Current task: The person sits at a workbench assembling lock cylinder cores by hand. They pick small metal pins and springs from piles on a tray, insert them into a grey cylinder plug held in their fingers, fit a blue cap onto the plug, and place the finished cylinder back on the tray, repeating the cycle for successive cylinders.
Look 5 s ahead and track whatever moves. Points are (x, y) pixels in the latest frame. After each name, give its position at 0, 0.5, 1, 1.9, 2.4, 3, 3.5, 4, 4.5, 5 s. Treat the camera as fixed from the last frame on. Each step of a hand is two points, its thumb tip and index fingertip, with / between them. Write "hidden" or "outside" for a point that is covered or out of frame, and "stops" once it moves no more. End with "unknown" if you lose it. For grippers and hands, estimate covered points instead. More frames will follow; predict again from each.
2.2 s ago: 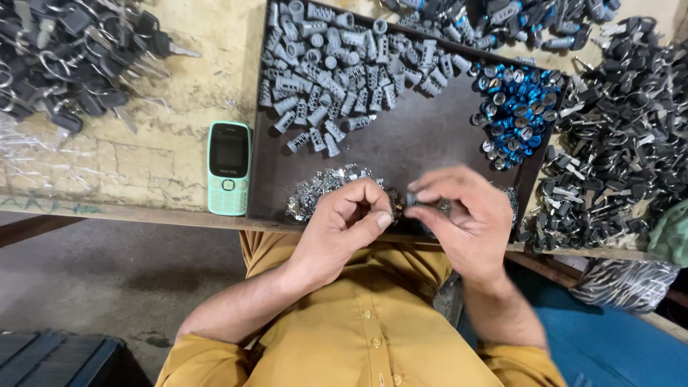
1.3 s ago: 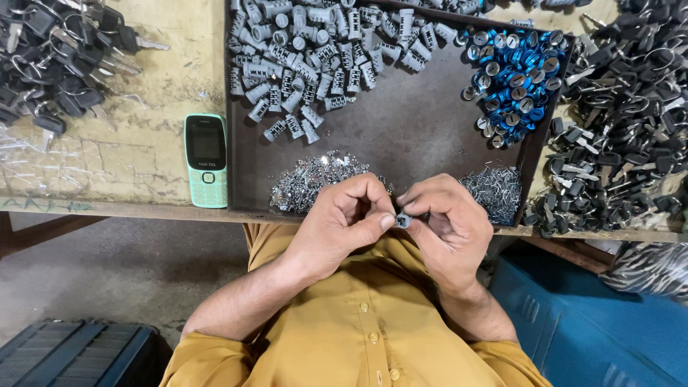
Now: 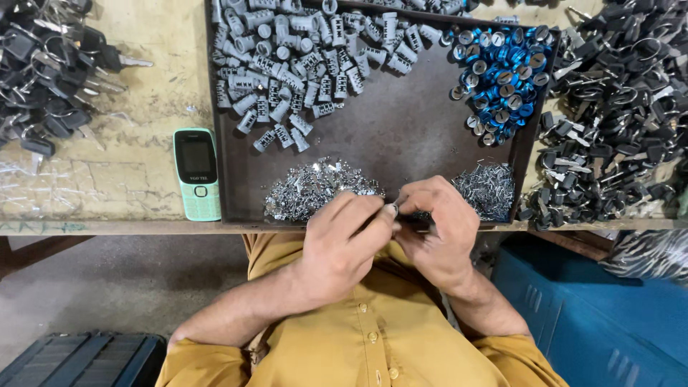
grey cylinder plug: (391, 211) (389, 212) (386, 213) (389, 210) (393, 208) (391, 218) (388, 221) (385, 223) (389, 164) (376, 102)
blue cylinder cap: hidden hidden (394, 210) (396, 208) (400, 207) (397, 216) (395, 220) (394, 223) (402, 166) (390, 99)
black-headed keys on a ring: hidden hidden hidden hidden (609, 145) (443, 224) (418, 227) (414, 231) (405, 172) (396, 109)
left hand: (388, 227)/(389, 214) (367, 205)/(366, 201) (390, 228)/(384, 221) (411, 215)/(407, 200) (421, 214)/(415, 198) (409, 228)/(411, 211) (381, 239)/(407, 218) (394, 236)/(395, 215) (367, 217)/(353, 185) (304, 190)/(297, 182)
right hand: (391, 216)/(408, 205) (458, 109)/(460, 95) (405, 218)/(397, 196) (439, 216)/(453, 188) (611, 144)/(633, 154) (460, 223)/(465, 209) (412, 227)/(427, 226) (420, 214)/(406, 187) (417, 167)/(406, 160) (359, 167)/(336, 153)

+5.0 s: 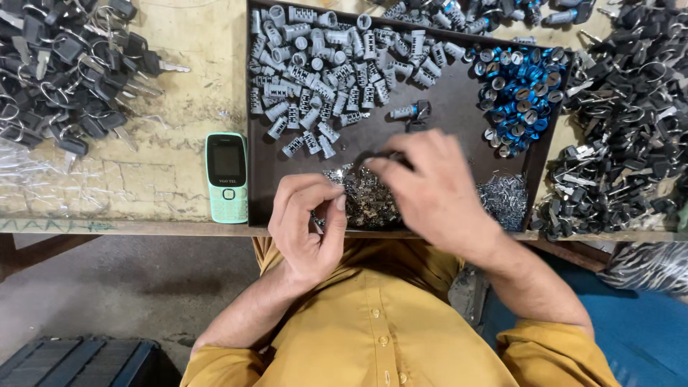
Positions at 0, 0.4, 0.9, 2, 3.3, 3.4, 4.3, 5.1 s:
left hand: (338, 195)/(335, 187) (329, 194)/(323, 189) (394, 242)/(387, 236) (402, 223)/(394, 223) (429, 221)/(426, 221) (428, 220)/(424, 220) (440, 231)/(436, 233) (429, 221)/(428, 222)
right hand: (390, 174)/(370, 161) (381, 167)/(356, 152) (394, 236)/(404, 236) (452, 174)/(456, 171) (502, 212)/(513, 188) (504, 216)/(508, 203) (463, 235)/(472, 231) (436, 228)/(448, 223)

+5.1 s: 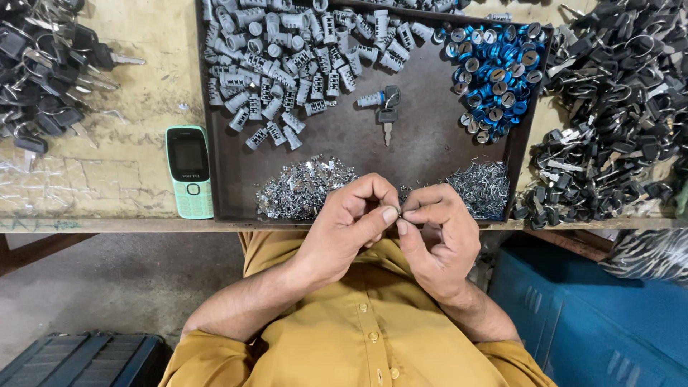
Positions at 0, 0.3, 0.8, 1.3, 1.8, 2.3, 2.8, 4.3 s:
left hand: (393, 212)/(391, 213) (394, 213)/(388, 214) (395, 224)/(388, 221) (383, 218)/(377, 219) (333, 205)/(328, 207) (344, 210)/(337, 214) (348, 218)/(346, 217) (377, 217)/(370, 211)
right hand: (400, 219)/(412, 214) (402, 217)/(413, 213) (402, 223)/(414, 220) (390, 226)/(402, 208) (321, 92)/(316, 82) (330, 100)/(323, 70) (372, 210)/(364, 194) (383, 227)/(388, 195)

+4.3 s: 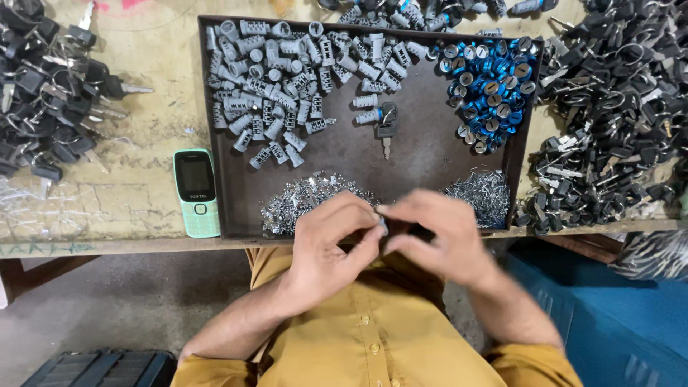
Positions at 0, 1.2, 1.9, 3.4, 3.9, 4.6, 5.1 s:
grey cylinder plug: (381, 223) (370, 233) (344, 213) (373, 237) (375, 240) (379, 244) (382, 249)
blue cylinder cap: hidden (378, 230) (349, 210) (382, 236) (382, 242) (388, 246) (390, 250)
black-headed keys on a ring: hidden hidden hidden (407, 234) (396, 242) (412, 253) (412, 259)
left hand: (379, 232)/(371, 226) (378, 237)/(360, 191) (344, 214)/(350, 204) (377, 240)/(383, 223) (372, 242)/(383, 233) (372, 240)/(390, 240) (379, 243)/(390, 246)
right hand: (385, 240)/(389, 209) (384, 264)/(386, 228) (403, 139)/(377, 126) (401, 234)/(392, 197) (397, 232)/(381, 205) (375, 260)/(393, 228) (366, 268)/(394, 234)

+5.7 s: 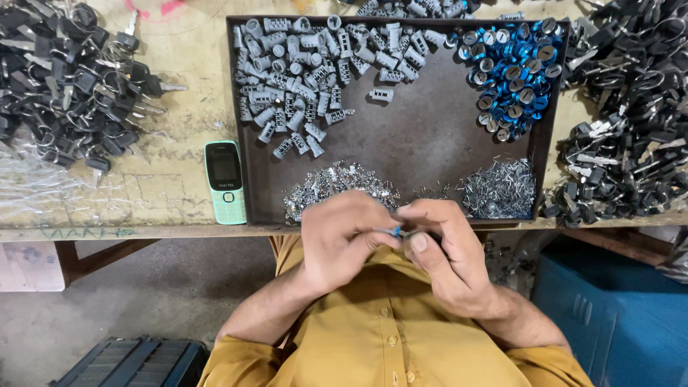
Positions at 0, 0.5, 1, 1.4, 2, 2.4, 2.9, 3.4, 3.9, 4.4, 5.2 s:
left hand: (399, 237)/(393, 225) (387, 224)/(398, 216) (325, 207)/(323, 192) (323, 201)/(322, 195) (338, 202)/(330, 192) (365, 228)/(367, 219) (367, 225)/(368, 227) (385, 249)/(388, 244) (410, 249)/(407, 243) (405, 236)/(401, 230) (388, 219)/(379, 219)
right hand: (416, 238)/(406, 211) (368, 268)/(389, 176) (432, 169)/(422, 145) (354, 133)/(344, 112) (373, 176)/(372, 170) (376, 223)/(381, 217) (387, 229)/(389, 226) (398, 252)/(397, 247) (419, 244)/(426, 241) (433, 222)/(442, 200) (437, 183)/(439, 174)

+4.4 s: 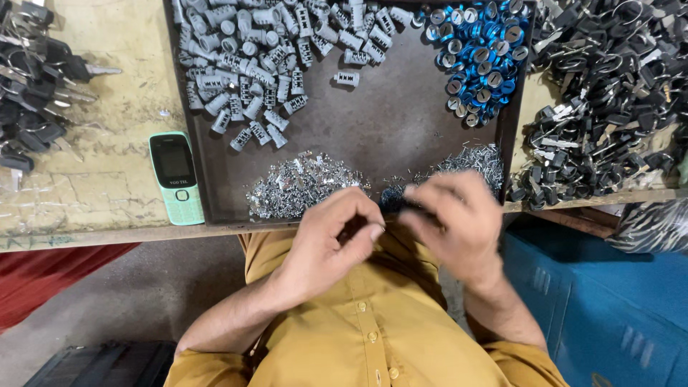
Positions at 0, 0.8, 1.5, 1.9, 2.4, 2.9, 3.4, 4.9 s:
left hand: (376, 230)/(372, 224) (358, 214)/(348, 213) (355, 213)/(346, 215) (350, 214)/(343, 215) (372, 209)/(368, 214) (382, 213)/(379, 213) (381, 206)/(376, 207) (397, 203)/(390, 203)
right hand: (405, 213)/(413, 191) (408, 173)/(409, 163) (416, 156)/(420, 147) (408, 156)/(407, 148) (393, 208)/(392, 205) (400, 213)/(399, 206) (411, 199)/(410, 182) (513, 160)/(513, 165)

